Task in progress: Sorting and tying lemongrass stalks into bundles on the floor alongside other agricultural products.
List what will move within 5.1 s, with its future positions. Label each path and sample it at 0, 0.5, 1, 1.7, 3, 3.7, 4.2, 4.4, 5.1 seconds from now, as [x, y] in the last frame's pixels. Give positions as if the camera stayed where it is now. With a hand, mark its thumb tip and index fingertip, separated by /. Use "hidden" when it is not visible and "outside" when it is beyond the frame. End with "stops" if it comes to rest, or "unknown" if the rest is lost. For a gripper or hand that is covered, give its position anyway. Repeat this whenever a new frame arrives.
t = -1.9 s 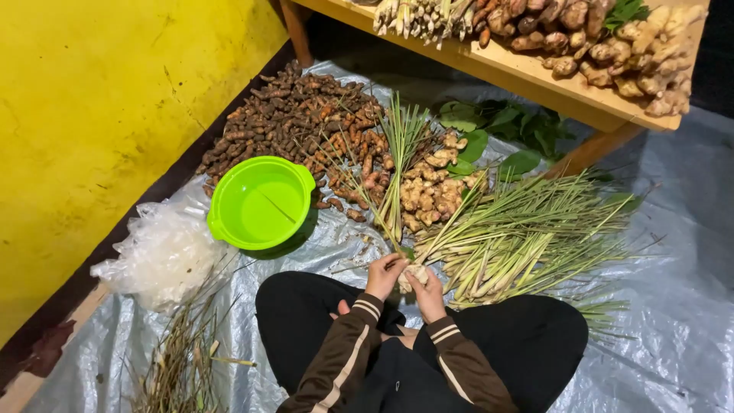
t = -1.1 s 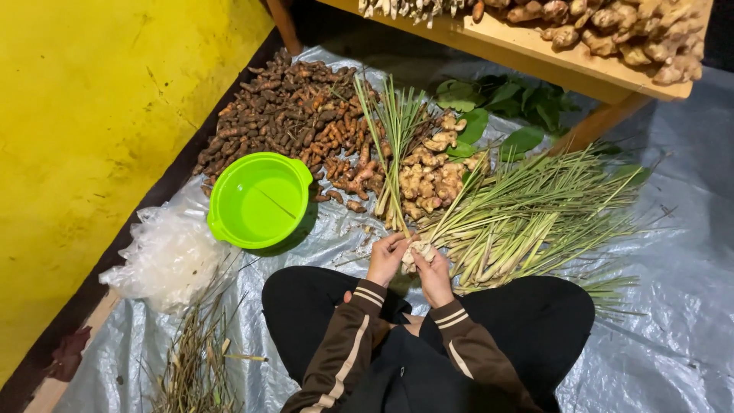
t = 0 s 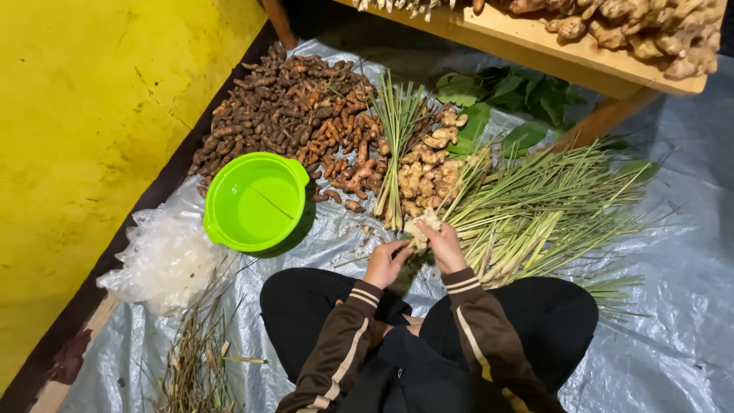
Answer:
crumpled beige cloth: [423, 226] [459, 203] [463, 233] [459, 240] [470, 194] [421, 230] stops
lemongrass stalk: [456, 203] [455, 202] [395, 153] hidden hidden hidden hidden hidden hidden
lemongrass stalk: hidden hidden hidden [463, 196] [472, 190] [452, 179] [431, 167] [412, 161] [397, 162]
left hand: [412, 251]/[411, 243] [401, 240]/[399, 237] [398, 206]/[386, 192] [420, 243]/[417, 243] [413, 245]/[415, 238] [411, 238]/[407, 239] [405, 231]/[403, 232] [416, 226]/[411, 221] [405, 219]/[406, 217]
right hand: [420, 220]/[421, 222] [461, 196]/[467, 189] [460, 226]/[480, 227] [468, 239]/[475, 232] [471, 187]/[474, 187] [417, 230]/[419, 231] [413, 238]/[419, 227] [406, 247]/[414, 237] [416, 239]/[420, 229]

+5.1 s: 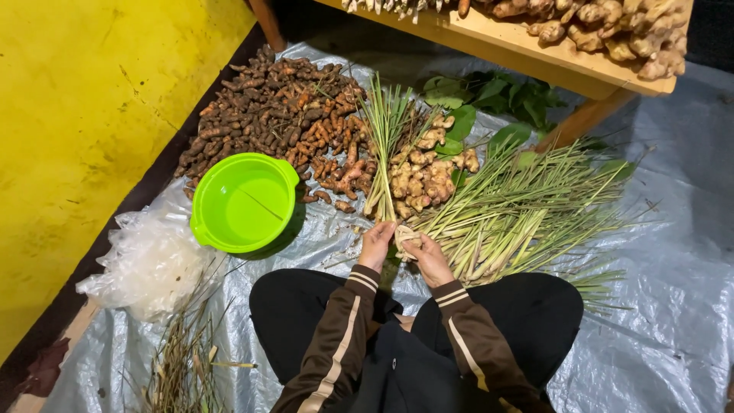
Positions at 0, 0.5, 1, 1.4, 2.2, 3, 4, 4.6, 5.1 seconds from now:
crumpled beige cloth: [406, 239] [431, 249] [460, 241] [455, 245] [433, 245] [417, 233] [409, 232] [399, 260] [393, 261]
lemongrass stalk: hidden hidden hidden [459, 199] [415, 158] [449, 170] [423, 150] [347, 181] [363, 179]
left hand: [392, 222]/[394, 221] [383, 193]/[376, 192] [387, 205]/[379, 199] [421, 244]/[416, 232] [401, 241]/[402, 234] [413, 250]/[413, 243] [402, 247]/[400, 248] [395, 240]/[389, 238] [392, 236]/[391, 234]
right hand: [404, 242]/[408, 233] [431, 243]/[434, 234] [464, 229]/[467, 230] [458, 234]/[474, 239] [436, 230]/[445, 228] [420, 228]/[432, 230] [407, 236]/[413, 220] [393, 267]/[397, 256] [393, 258]/[394, 262]

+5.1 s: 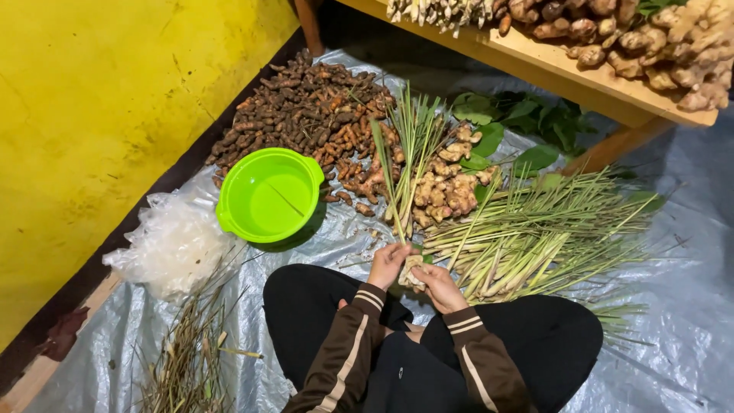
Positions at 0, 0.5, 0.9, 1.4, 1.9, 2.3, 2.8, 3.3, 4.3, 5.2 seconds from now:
crumpled beige cloth: [412, 272] [456, 260] [492, 249] [457, 253] [470, 234] [498, 216] [446, 244] [430, 266] [457, 260] [500, 265]
lemongrass stalk: [389, 187] [418, 141] hidden hidden hidden hidden hidden hidden hidden hidden
lemongrass stalk: [464, 235] [464, 235] [464, 235] [469, 198] [487, 218] [495, 221] [492, 206] [447, 197] [421, 170] hidden
left hand: [412, 247]/[412, 245] [416, 207]/[408, 202] [431, 214]/[426, 208] [442, 261]/[444, 267] [436, 265]/[436, 278] [424, 256]/[423, 246] [424, 253]/[419, 249] [431, 252]/[422, 246] [414, 234]/[409, 229] [432, 260]/[437, 233]
right hand: [412, 269]/[412, 273] [460, 250]/[458, 253] [504, 243]/[511, 250] [456, 246]/[462, 249] [461, 229]/[469, 224] [491, 212]/[494, 209] [441, 238]/[444, 249] [423, 270]/[426, 264] [456, 253]/[455, 254] [506, 255]/[506, 257]

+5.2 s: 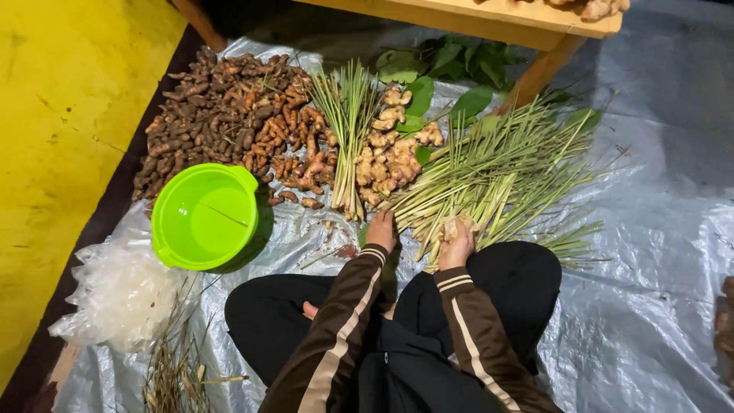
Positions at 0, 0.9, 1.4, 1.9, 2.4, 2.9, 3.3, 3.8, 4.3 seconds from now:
crumpled beige cloth: [456, 227] [399, 236] [433, 200] [427, 201] [387, 233] [384, 230] [386, 235] [377, 246] [374, 249]
lemongrass stalk: [442, 176] [450, 177] [453, 171] [454, 169] [448, 150] [444, 148] [443, 149] [312, 147] [307, 140]
left hand: [393, 239]/[391, 210] [385, 242]/[392, 253] [382, 243]/[390, 252] [374, 235]/[379, 229] [373, 232]/[371, 231] [369, 229]/[368, 229] [375, 230]/[370, 230] [366, 228]/[367, 219] [368, 228]/[367, 221]
right hand: [459, 217]/[460, 217] [391, 236]/[394, 233] [421, 193]/[424, 192] [417, 193]/[420, 190] [400, 216]/[386, 221] [404, 207]/[382, 217] [387, 224]/[386, 218] [366, 246]/[374, 239] [367, 243]/[370, 239]

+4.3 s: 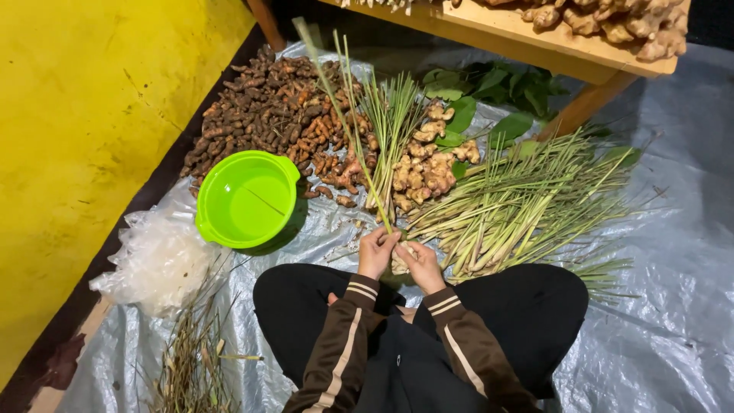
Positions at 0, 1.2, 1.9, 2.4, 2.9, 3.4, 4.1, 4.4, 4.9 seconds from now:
crumpled beige cloth: [403, 256] [428, 247] [486, 241] [481, 249] [478, 248] [462, 243] [419, 247] [425, 250] [465, 218]
lemongrass stalk: [354, 143] [382, 134] [394, 148] hidden hidden hidden hidden hidden hidden
lemongrass stalk: hidden hidden hidden hidden [469, 211] [486, 210] [476, 205] [482, 207] [476, 212]
left hand: [399, 235]/[398, 228] [396, 215]/[387, 211] [390, 209]/[386, 196] [428, 248]/[431, 242] [421, 244]/[422, 239] [419, 245]/[416, 243] [410, 253]/[413, 246] [418, 256]/[422, 256] [418, 257]/[423, 258]
right hand: [397, 249]/[399, 246] [436, 237]/[433, 232] [501, 231]/[499, 229] [494, 236]/[494, 234] [487, 235]/[491, 235] [463, 236]/[476, 235] [404, 241]/[421, 235] [424, 241]/[425, 238] [466, 203]/[464, 207]

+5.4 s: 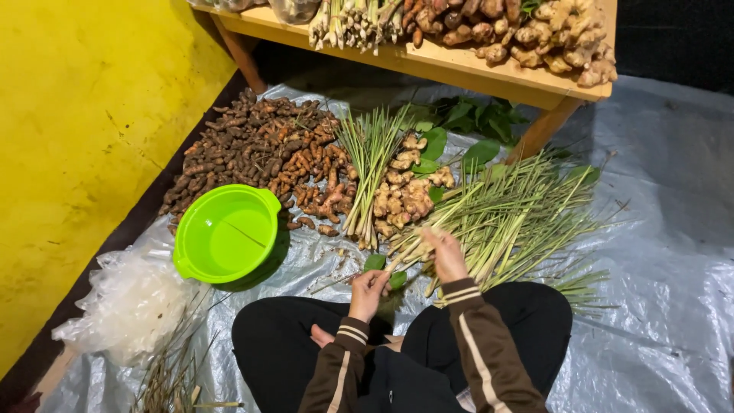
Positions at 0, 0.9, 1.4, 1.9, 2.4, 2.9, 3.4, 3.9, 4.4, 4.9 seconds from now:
crumpled beige cloth: [429, 239] [395, 283] [392, 277] [462, 241] [468, 243] [470, 245] [457, 247] [433, 259] [414, 261] [402, 267]
lemongrass stalk: [439, 224] [390, 224] [374, 213] [356, 173] hidden hidden hidden hidden hidden hidden
lemongrass stalk: hidden hidden hidden hidden hidden hidden [454, 250] [444, 225] [436, 214] [436, 222]
left hand: [388, 274]/[390, 276] [393, 276]/[388, 273] [382, 262]/[382, 259] [343, 219]/[342, 212] [403, 255]/[402, 249] [433, 294]/[425, 285] [429, 302]/[422, 292] [391, 272]/[395, 269] [394, 280]/[392, 270] [385, 282]/[389, 269]
right hand: [422, 226]/[424, 229] [387, 285]/[389, 275] [383, 276]/[389, 271] [447, 230]/[452, 232] [479, 225]/[488, 238] [498, 230]/[476, 232] [462, 239]/[466, 233] [441, 243]/[437, 242] [417, 265]/[415, 260] [410, 268]/[410, 263]

